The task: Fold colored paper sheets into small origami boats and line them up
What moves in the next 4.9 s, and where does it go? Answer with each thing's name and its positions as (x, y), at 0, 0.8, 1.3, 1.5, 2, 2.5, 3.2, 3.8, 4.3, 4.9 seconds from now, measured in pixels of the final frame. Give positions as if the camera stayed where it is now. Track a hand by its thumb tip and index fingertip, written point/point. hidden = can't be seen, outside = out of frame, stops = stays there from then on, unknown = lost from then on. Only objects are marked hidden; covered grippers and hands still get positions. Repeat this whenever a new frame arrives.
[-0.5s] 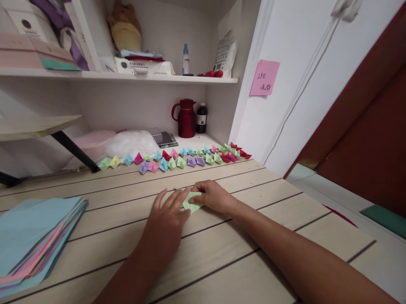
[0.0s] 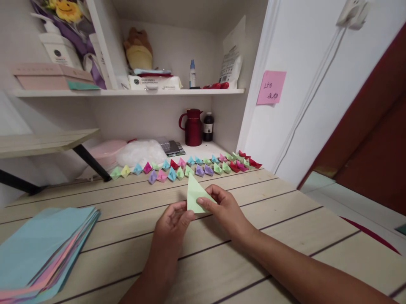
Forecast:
light green origami paper: (195, 196) (191, 202) (197, 203) (199, 205) (196, 206) (198, 211) (202, 216) (202, 216) (194, 210) (196, 211)
left hand: (192, 210)/(188, 205) (189, 210)/(189, 213) (195, 211)/(193, 218) (191, 208)/(188, 216) (186, 203)/(188, 216) (188, 199)/(192, 216) (192, 207)/(190, 218) (191, 209)/(189, 219) (184, 204)/(181, 217) (185, 206)/(183, 217)
right hand: (199, 199)/(206, 202) (196, 203)/(202, 209) (197, 214)/(196, 191) (196, 208)/(207, 206) (211, 188)/(202, 203) (209, 193)/(201, 197) (209, 195)/(204, 191) (198, 219)/(197, 196) (198, 211)/(195, 199) (204, 197)/(199, 193)

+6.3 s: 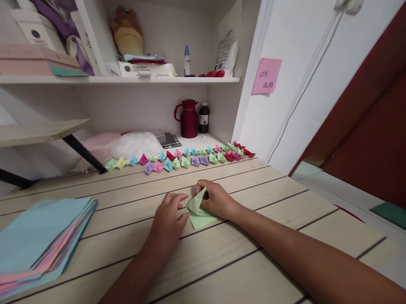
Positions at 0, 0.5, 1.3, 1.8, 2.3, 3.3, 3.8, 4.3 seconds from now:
light green origami paper: (199, 211) (203, 219) (194, 215) (195, 214) (193, 214) (196, 214) (187, 231) (188, 232)
left hand: (185, 214)/(189, 198) (180, 213)/(194, 212) (177, 217)/(187, 214) (173, 220)/(187, 218) (169, 217)/(185, 209) (175, 222)/(191, 215) (178, 218)/(181, 212) (182, 225)/(180, 212)
right hand: (202, 202)/(198, 197) (211, 212)/(199, 216) (205, 217)/(197, 212) (195, 207)/(199, 207) (193, 210)/(197, 203) (202, 204)/(194, 205) (191, 220)/(181, 220) (193, 221)/(192, 212)

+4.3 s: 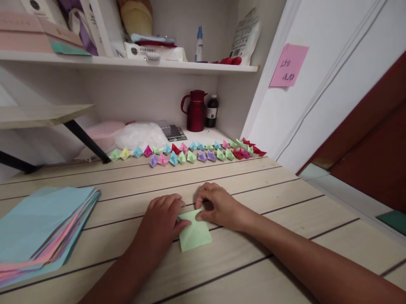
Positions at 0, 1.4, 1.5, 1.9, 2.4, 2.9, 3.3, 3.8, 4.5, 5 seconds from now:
light green origami paper: (193, 231) (189, 200) (189, 201) (189, 198) (190, 209) (193, 199) (193, 212) stops
left hand: (187, 222)/(185, 209) (183, 200)/(178, 205) (182, 201)/(177, 205) (179, 199)/(172, 197) (181, 209)/(188, 209) (182, 203)/(184, 207) (183, 209)/(187, 218) (183, 218)/(186, 222) (185, 213)/(184, 221) (182, 209)/(181, 216)
right hand: (198, 220)/(198, 210) (192, 209)/(193, 201) (190, 215)/(190, 202) (197, 200)/(199, 203) (200, 202)/(194, 207) (193, 201)/(194, 201) (198, 206)/(192, 209) (209, 214)/(194, 198) (199, 213)/(196, 209) (196, 209)/(200, 211)

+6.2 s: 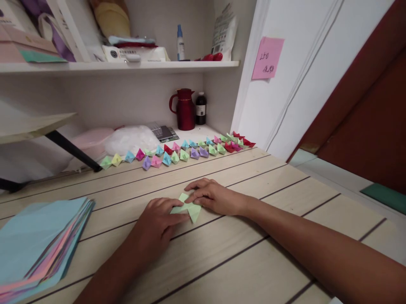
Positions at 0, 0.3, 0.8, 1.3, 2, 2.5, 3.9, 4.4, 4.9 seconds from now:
light green origami paper: (188, 207) (185, 198) (184, 202) (188, 199) (182, 204) (183, 203) (188, 184) (184, 194) (186, 199)
left hand: (175, 220)/(192, 220) (176, 217)/(194, 206) (179, 215)/(189, 202) (173, 216)/(191, 207) (178, 215)/(183, 202) (177, 208)/(180, 203) (171, 191)/(170, 183) (179, 194)/(180, 203) (181, 197)/(183, 201)
right hand: (195, 202)/(185, 205) (193, 205)/(189, 208) (190, 202)/(186, 196) (197, 192)/(194, 190) (190, 209)/(181, 201) (189, 207)/(181, 200) (191, 179)/(190, 186) (187, 189)/(183, 192) (183, 201)/(184, 196)

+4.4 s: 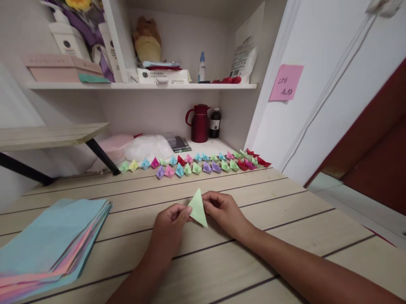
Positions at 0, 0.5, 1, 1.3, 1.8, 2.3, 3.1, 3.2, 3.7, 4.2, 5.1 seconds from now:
light green origami paper: (198, 209) (200, 214) (202, 213) (202, 213) (198, 220) (199, 217) (201, 224) (202, 225) (205, 224) (206, 231) (208, 237)
left hand: (193, 208)/(193, 218) (195, 212)/(196, 216) (193, 214)/(194, 217) (200, 215)/(199, 212) (190, 219)/(192, 220) (189, 221)/(191, 224) (186, 225)/(193, 213) (185, 227)/(196, 216) (190, 232)/(203, 224) (191, 231)/(202, 225) (194, 234)/(196, 228)
right hand: (201, 204)/(197, 206) (197, 216)/(198, 211) (202, 214)/(201, 206) (202, 212)/(207, 208) (204, 215)/(203, 206) (207, 217)/(200, 207) (212, 221)/(201, 216) (212, 222)/(200, 217) (216, 218)/(209, 214) (217, 224)/(204, 228) (211, 227)/(209, 225)

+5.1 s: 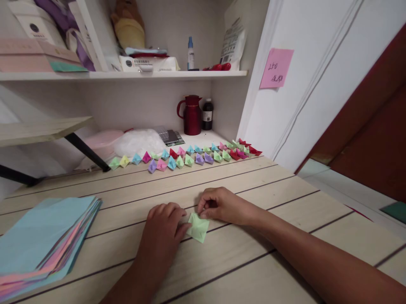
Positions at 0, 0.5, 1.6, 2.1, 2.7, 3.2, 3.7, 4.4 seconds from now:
light green origami paper: (199, 226) (204, 234) (204, 231) (191, 217) (192, 222) (191, 223) (189, 215) (194, 223)
left hand: (185, 224)/(187, 219) (193, 234)/(189, 221) (192, 228)/(189, 210) (193, 221)/(193, 225) (176, 225)/(190, 220) (192, 223)/(195, 227) (193, 216)/(192, 224) (195, 225)/(190, 236)
right hand: (201, 216)/(199, 215) (204, 222)/(194, 212) (197, 224)/(197, 223) (194, 219)/(190, 213) (197, 217)/(197, 223) (196, 220)/(194, 228) (191, 209)/(187, 199) (192, 208)/(197, 215)

